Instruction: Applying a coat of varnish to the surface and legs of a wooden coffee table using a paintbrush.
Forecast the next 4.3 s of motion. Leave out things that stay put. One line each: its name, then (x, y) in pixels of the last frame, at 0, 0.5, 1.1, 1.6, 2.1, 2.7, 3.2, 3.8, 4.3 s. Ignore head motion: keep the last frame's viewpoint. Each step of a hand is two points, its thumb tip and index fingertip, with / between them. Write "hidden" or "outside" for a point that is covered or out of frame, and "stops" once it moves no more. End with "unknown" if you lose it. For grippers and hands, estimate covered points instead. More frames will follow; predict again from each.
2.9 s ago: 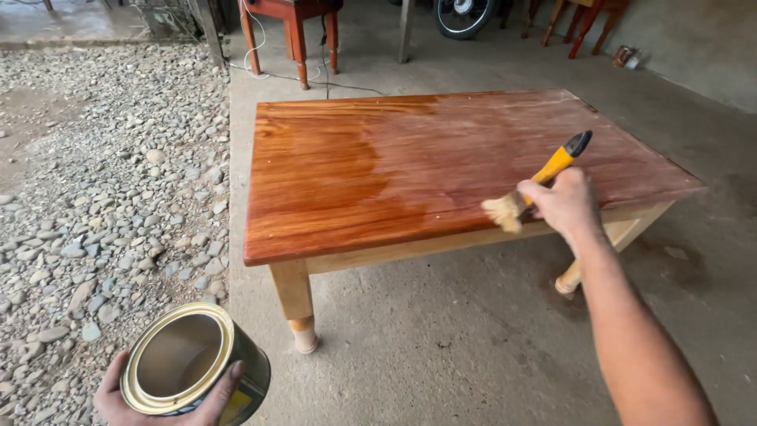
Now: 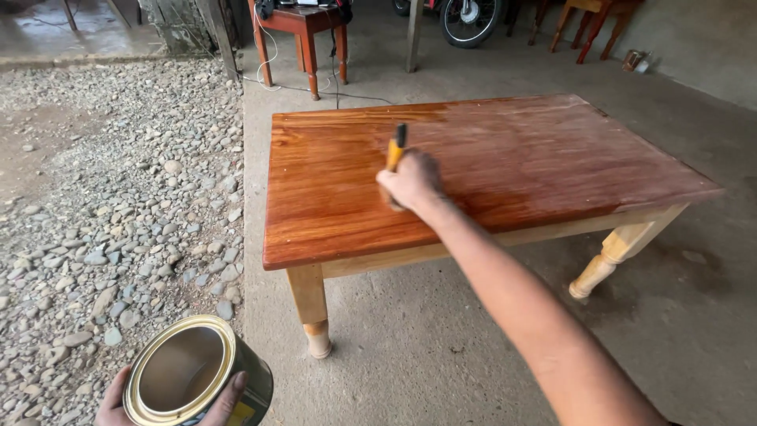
open green and yellow varnish can: hidden hidden (235, 337) (278, 303) (277, 302) (283, 305) stops
paintbrush with yellow handle: (395, 163) (503, 143) (428, 143) (396, 165) (406, 142) (382, 132) (434, 125) (449, 121) (355, 155)
right hand: (393, 174)/(399, 176) (485, 149)/(493, 150) (414, 148)/(421, 150) (400, 166)/(404, 164) (392, 147)/(399, 150) (382, 147)/(387, 145) (432, 139)/(436, 137) (431, 132)/(437, 130) (347, 162)/(350, 163)

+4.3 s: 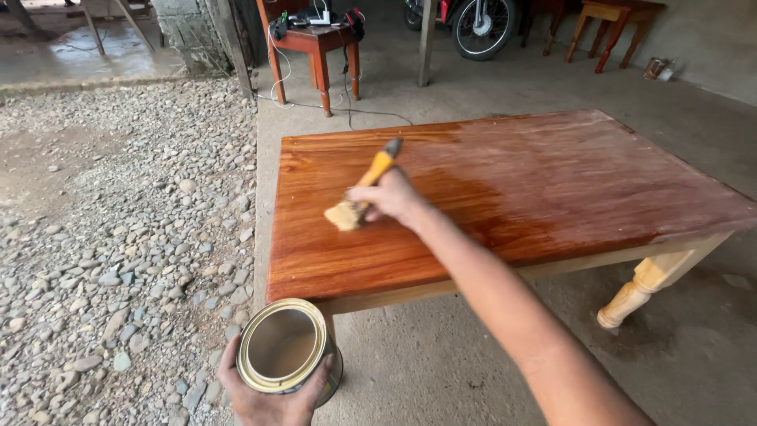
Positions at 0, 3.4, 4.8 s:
open green and yellow varnish can: (289, 350) outside hidden
paintbrush with yellow handle: (365, 185) (360, 379) (374, 383)
left hand: (327, 362)/(238, 338) outside unknown
right hand: (357, 192)/(361, 192) (353, 364)/(353, 366) (363, 373)/(363, 373)

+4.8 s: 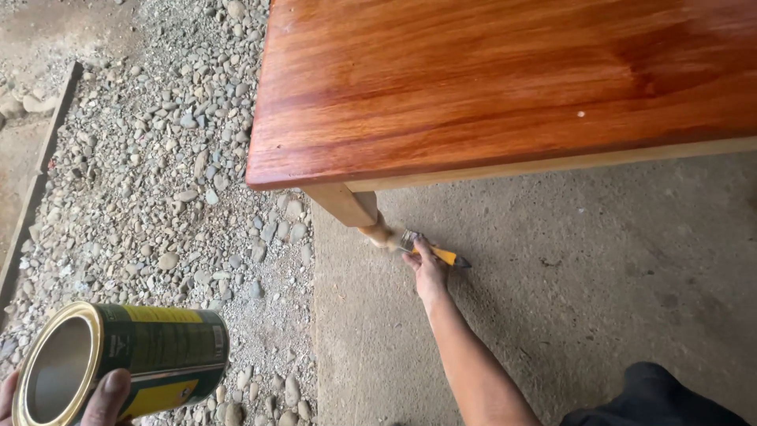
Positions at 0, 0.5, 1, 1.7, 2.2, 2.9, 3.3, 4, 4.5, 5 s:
open green and yellow varnish can: hidden hidden (130, 367) (129, 367) (130, 371) (121, 369) (120, 363) (111, 357) (119, 354) (126, 346)
paintbrush with yellow handle: (426, 248) (426, 243) (423, 249) (374, 279) (388, 265) (383, 273) (383, 268) (348, 264) (356, 257) (328, 237)
right hand: (414, 238)/(415, 237) (414, 237)/(415, 239) (415, 242)/(415, 245) (372, 273)/(372, 271) (385, 266)/(384, 263) (371, 261)/(375, 260) (370, 256)/(369, 250) (348, 261)/(346, 259) (361, 255)/(356, 248) (335, 228)/(335, 228)

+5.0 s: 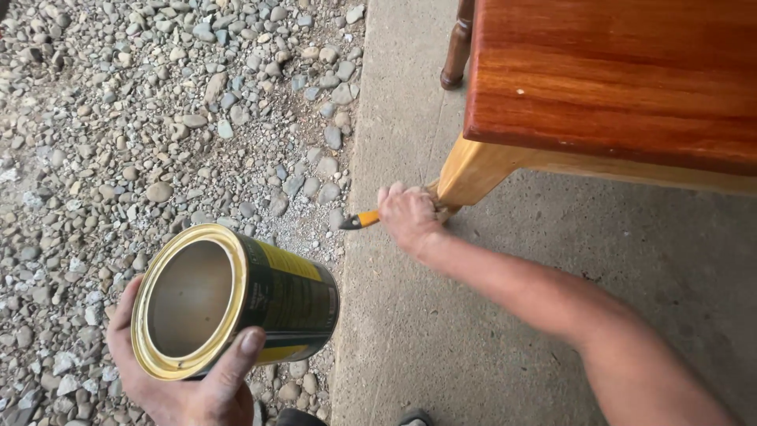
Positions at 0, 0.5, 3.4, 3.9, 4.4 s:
open green and yellow varnish can: (234, 302) (227, 311) hidden hidden (213, 304)
paintbrush with yellow handle: (390, 213) (392, 217) (473, 207) (491, 205) (518, 222)
right hand: (401, 205)/(401, 205) (401, 207)/(404, 207) (468, 179)/(467, 178) (477, 199)/(476, 204) (505, 206)/(494, 208)

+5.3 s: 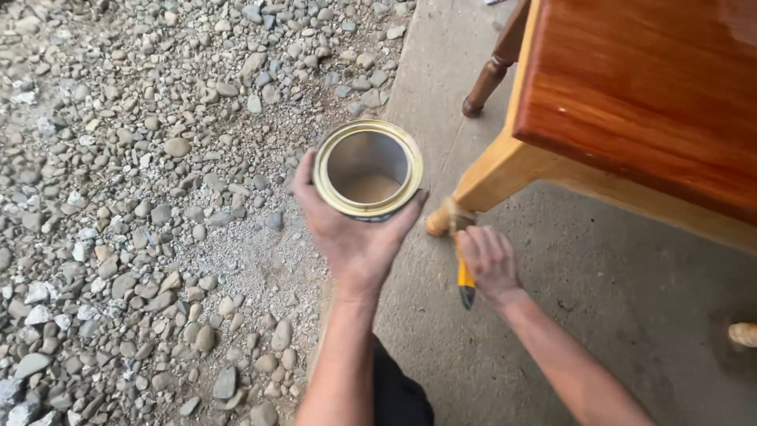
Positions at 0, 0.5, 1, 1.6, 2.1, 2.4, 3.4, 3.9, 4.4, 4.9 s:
open green and yellow varnish can: (368, 172) (341, 168) (336, 166) (348, 165) (347, 169) (349, 171) (352, 171) (354, 164) (335, 170) (339, 169)
paintbrush with yellow handle: (462, 256) (443, 194) (424, 235) (421, 228) (496, 249) (489, 178) (476, 195) (452, 198) (427, 202) (428, 217)
left hand: (423, 190)/(315, 148) (397, 181)/(286, 163) (390, 182)/(290, 165) (399, 183)/(302, 160) (396, 184)/(301, 164) (398, 187)/(303, 165) (401, 190)/(305, 165) (407, 186)/(306, 159) (392, 190)/(287, 163) (390, 190)/(284, 159)
right hand: (460, 248)/(459, 237) (431, 203)/(433, 194) (419, 229)/(419, 225) (415, 229)/(413, 221) (487, 253)/(489, 242) (475, 189)/(474, 186) (461, 204)/(457, 206) (430, 252)/(435, 239) (423, 208)/(421, 205) (432, 216)/(423, 211)

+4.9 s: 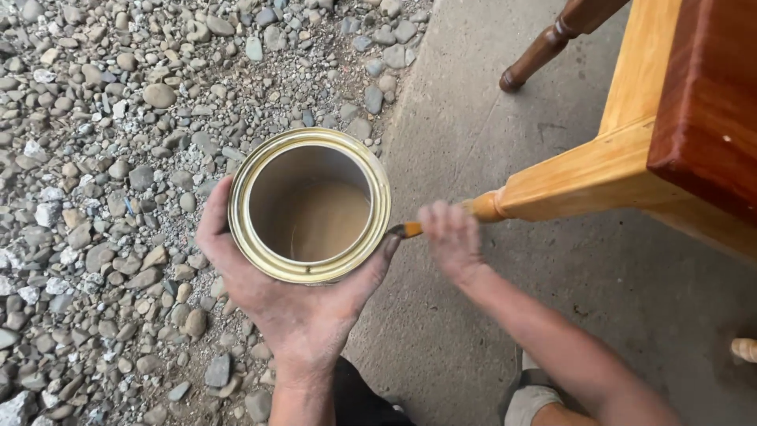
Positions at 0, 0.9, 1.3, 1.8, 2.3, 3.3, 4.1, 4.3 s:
open green and yellow varnish can: (310, 206) (272, 224) (271, 225) (277, 225) (308, 221) (319, 220) (312, 206) (314, 204)
paintbrush with yellow handle: (432, 225) (445, 195) (452, 184) (447, 203) (581, 268) (530, 270) (431, 213) (427, 230)
left hand: (384, 239)/(222, 188) (369, 257)/(178, 202) (367, 261)/(178, 199) (373, 265)/(181, 195) (393, 268)/(220, 186) (404, 266)/(234, 182) (390, 243)/(242, 185) (390, 235)/(245, 180)
right hand: (436, 225)/(427, 217) (437, 182)/(441, 178) (439, 172)/(442, 169) (449, 204)/(447, 200) (553, 232)/(564, 226) (520, 237)/(525, 235) (431, 211)/(432, 209) (430, 227)/(429, 224)

